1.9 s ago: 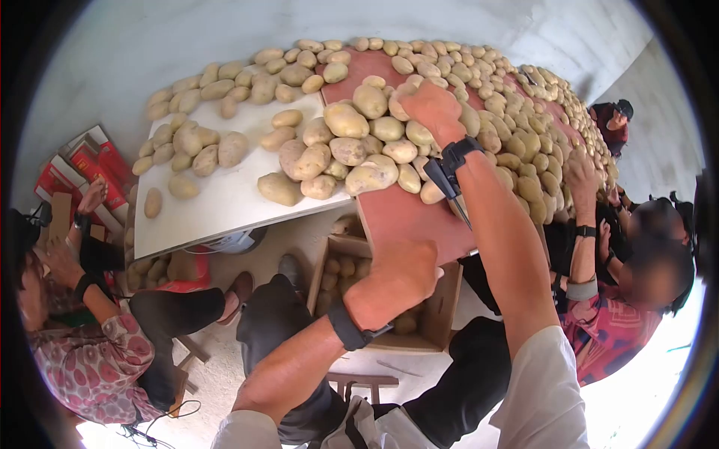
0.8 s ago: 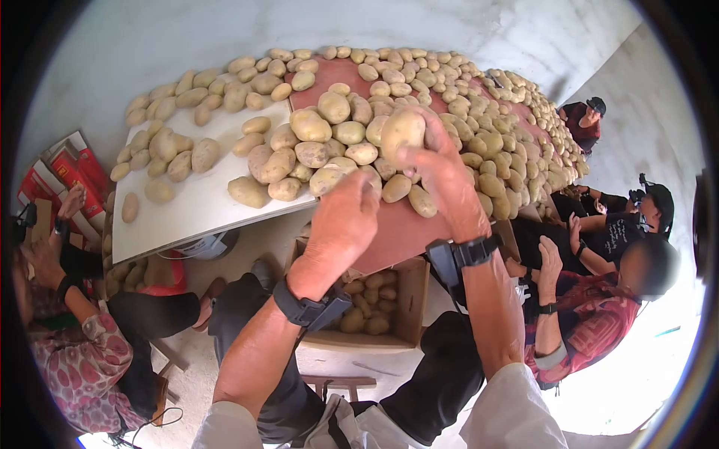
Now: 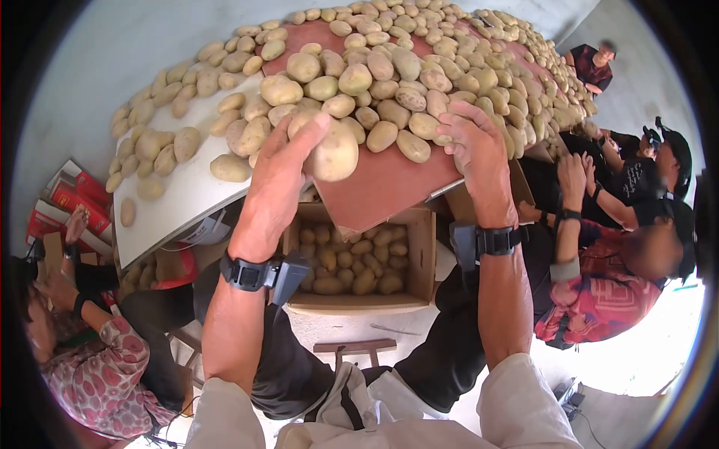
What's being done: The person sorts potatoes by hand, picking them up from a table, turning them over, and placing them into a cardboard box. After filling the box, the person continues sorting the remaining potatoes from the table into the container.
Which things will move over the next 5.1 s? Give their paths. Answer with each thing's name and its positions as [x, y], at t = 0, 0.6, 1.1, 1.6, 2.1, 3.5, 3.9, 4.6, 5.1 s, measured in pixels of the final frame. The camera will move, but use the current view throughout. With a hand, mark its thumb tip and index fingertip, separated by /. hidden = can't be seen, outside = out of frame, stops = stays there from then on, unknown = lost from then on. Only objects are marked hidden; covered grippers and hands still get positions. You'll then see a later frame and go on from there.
large pale oval potato: [330, 152] [326, 279] hidden hidden hidden hidden hidden hidden hidden
oblong yellowish potato: [413, 146] [413, 146] [409, 156] [398, 180] [360, 261] [397, 260] hidden hidden hidden
smooth tan oval potato: [382, 136] [382, 136] [382, 136] [382, 136] [382, 136] [382, 136] [382, 136] [382, 156] [376, 188]
left hand: [321, 118]/[325, 114] [329, 274]/[325, 254] [338, 237]/[330, 230] [342, 232]/[334, 227] [338, 225]/[327, 223] [348, 216]/[335, 214] [369, 214]/[356, 211] [368, 212]/[354, 208] [375, 212]/[375, 172]
right hand: [456, 119]/[449, 104] [410, 156]/[427, 143] [405, 169]/[421, 164] [399, 191]/[410, 180] [372, 276]/[367, 246] [401, 268]/[391, 249] [411, 228]/[409, 223] [386, 177]/[388, 149] [384, 207]/[379, 177]

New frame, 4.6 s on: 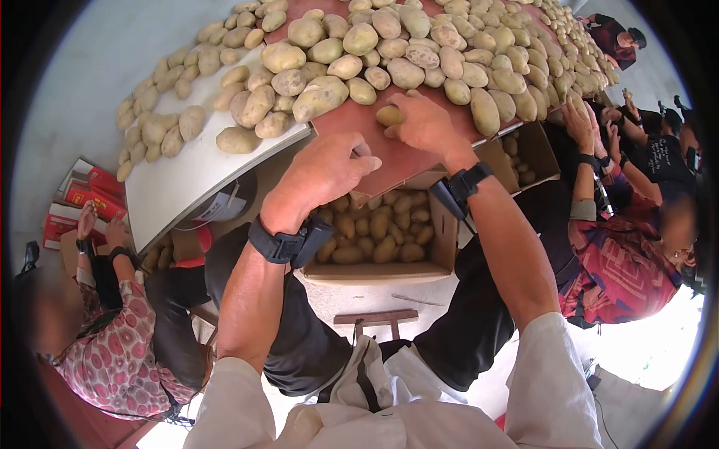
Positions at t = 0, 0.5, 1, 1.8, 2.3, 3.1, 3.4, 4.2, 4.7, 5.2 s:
smooth tan oval potato: [390, 114] [385, 146] [394, 151] hidden hidden hidden hidden hidden hidden hidden
scabby pinkish potato: [422, 56] [422, 56] [422, 56] [413, 48] [443, 52] [414, 175] hidden hidden hidden hidden
small pale oval potato: [457, 91] [457, 91] [457, 91] [457, 91] [457, 91] [457, 91] [448, 87] [439, 100] [388, 207] hidden
left hand: [372, 165]/[358, 163] [382, 168]/[379, 127] [393, 169]/[386, 143] [331, 184]/[318, 160] [349, 173]/[336, 165] [356, 184]/[337, 171] [352, 189]/[335, 177] [323, 183]/[326, 178] [323, 185]/[327, 175] [338, 181]/[331, 177]
right hand: [393, 133]/[394, 106] [393, 164]/[386, 133] [448, 90]/[446, 78] [413, 54]/[414, 36] [445, 33]/[434, 34] [423, 163]/[417, 144] [439, 79]/[445, 77] [429, 91]/[435, 98] [394, 209]/[392, 192] [424, 131]/[420, 123]

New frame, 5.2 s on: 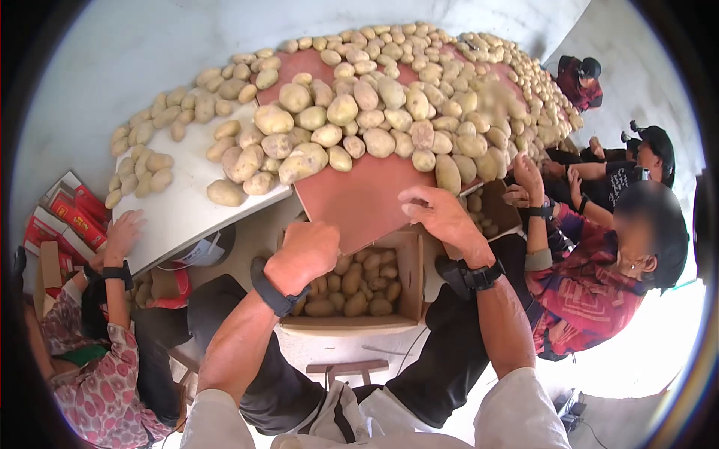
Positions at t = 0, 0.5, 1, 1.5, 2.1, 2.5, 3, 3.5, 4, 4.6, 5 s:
pinkish tan potato: [422, 135] [422, 135] [422, 135] [422, 135] [422, 135] [422, 135] [420, 127] [381, 276] [381, 271] hidden hidden
left hand: [328, 250]/[321, 246] [348, 247]/[339, 239] [352, 244]/[348, 221] [378, 243]/[370, 227] [382, 242]/[375, 229] [379, 237]/[370, 227] [369, 230]/[361, 222] [347, 206]/[338, 192] [360, 215]/[351, 203] [473, 253]/[469, 200] [426, 191]/[407, 132]
right hand: [406, 209]/[402, 200] [465, 201]/[452, 189] [426, 334]/[408, 329] [459, 194]/[436, 192] [466, 158]/[457, 138] [440, 124]/[433, 117] [413, 136]/[424, 117] [368, 278]/[376, 270] [372, 272]/[366, 264] [401, 197]/[376, 193] [413, 186]/[368, 176]

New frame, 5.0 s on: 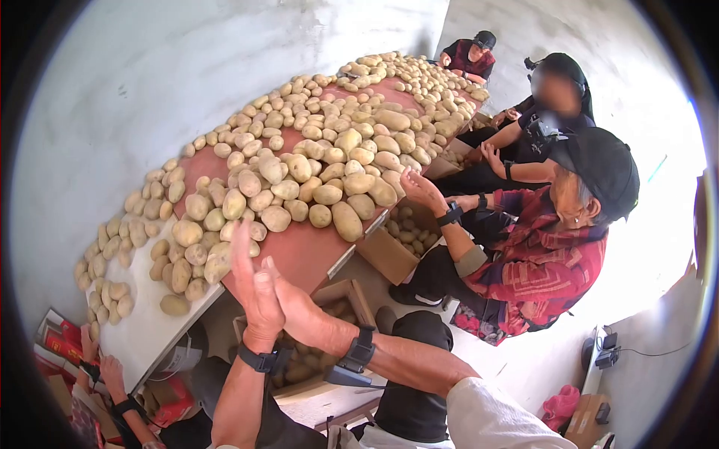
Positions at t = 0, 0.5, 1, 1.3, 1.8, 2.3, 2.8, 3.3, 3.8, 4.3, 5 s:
left hand: [261, 272]/[247, 225] [193, 249]/[200, 229] [189, 245]/[198, 226] [208, 239]/[199, 227] [193, 248]/[187, 234] [203, 249]/[203, 235] [256, 272]/[255, 260] [214, 304]/[178, 240] [231, 311]/[193, 232] [233, 312]/[194, 236] [184, 254]/[192, 238]
right hand: [264, 267]/[245, 267] [254, 318]/[239, 287] [260, 324]/[239, 297] [286, 290]/[257, 286] [609, 257]/[603, 237] [331, 194]/[319, 186] [276, 281]/[282, 269] [376, 253]/[389, 170] [366, 258]/[380, 182] unknown

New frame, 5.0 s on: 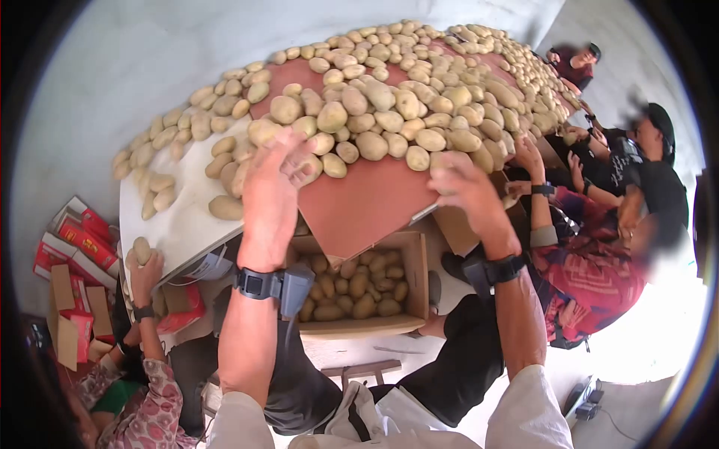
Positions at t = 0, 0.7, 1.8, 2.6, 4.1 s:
round greenish-tan potato: hidden hidden [378, 183] [374, 195] [344, 213]
pale beige potato: hidden hidden [395, 167] [404, 187] [372, 193]
left hand: [283, 141]/[291, 130] [309, 150]/[317, 144] [356, 192]/[350, 187] [381, 210]/[371, 177] [353, 231]/[338, 198]
right hand: [446, 173]/[441, 159] [342, 109]/[352, 89] [386, 170]/[394, 157] [397, 176]/[396, 165] [377, 207]/[374, 196]

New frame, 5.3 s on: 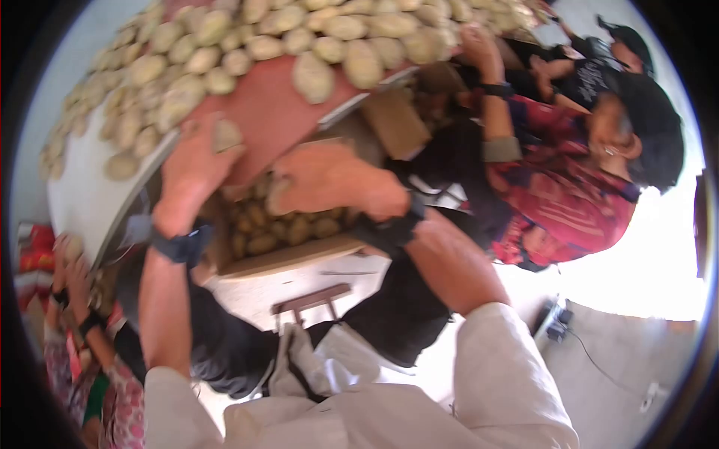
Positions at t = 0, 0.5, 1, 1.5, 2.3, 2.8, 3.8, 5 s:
round greenish-tan potato: [225, 135] [226, 138] [222, 157] [199, 220] hidden hidden hidden hidden
long greyish-yellow potato: [313, 77] [313, 77] [313, 77] [313, 76] [301, 78] [292, 174] hidden hidden
left hand: [234, 149]/[215, 117] [238, 149]/[218, 118] [234, 174]/[220, 139] [207, 235]/[192, 203] [204, 213]/[193, 196] [214, 189]/[203, 179] [247, 164]/[234, 153] [250, 167]/[236, 153]
right hand: [284, 205]/[290, 181] [290, 142]/[291, 142] [324, 91]/[325, 84] [313, 91]/[323, 74] [299, 95]/[307, 62] [305, 189]/[285, 164] [245, 148]/[245, 138] [252, 99]/[260, 75]

